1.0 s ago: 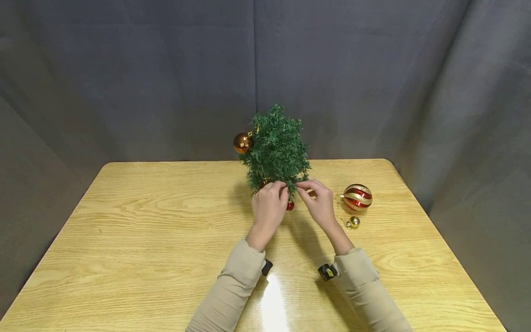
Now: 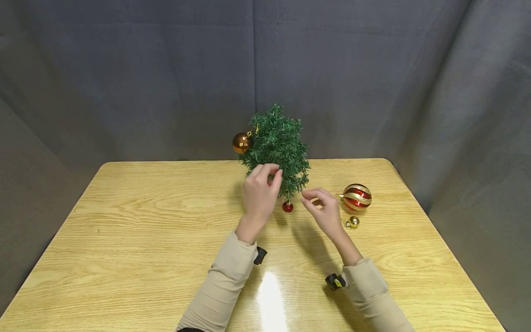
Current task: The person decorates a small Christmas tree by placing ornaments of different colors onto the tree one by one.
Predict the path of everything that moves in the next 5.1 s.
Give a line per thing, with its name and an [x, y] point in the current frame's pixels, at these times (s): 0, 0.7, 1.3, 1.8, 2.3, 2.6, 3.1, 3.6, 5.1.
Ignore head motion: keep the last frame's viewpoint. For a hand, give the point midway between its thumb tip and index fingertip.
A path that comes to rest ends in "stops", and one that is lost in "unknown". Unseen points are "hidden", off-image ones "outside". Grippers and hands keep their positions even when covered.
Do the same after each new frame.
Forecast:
small gold ball ornament: [353, 221] [353, 221] [353, 221] [353, 221] [353, 221] [354, 220] [353, 221] [352, 223] [336, 202]
left hand: [280, 168] [269, 145] stops
right hand: [301, 196] [308, 205] [325, 211] [341, 213] [351, 218] [352, 217] [350, 217] [350, 220] [334, 200]

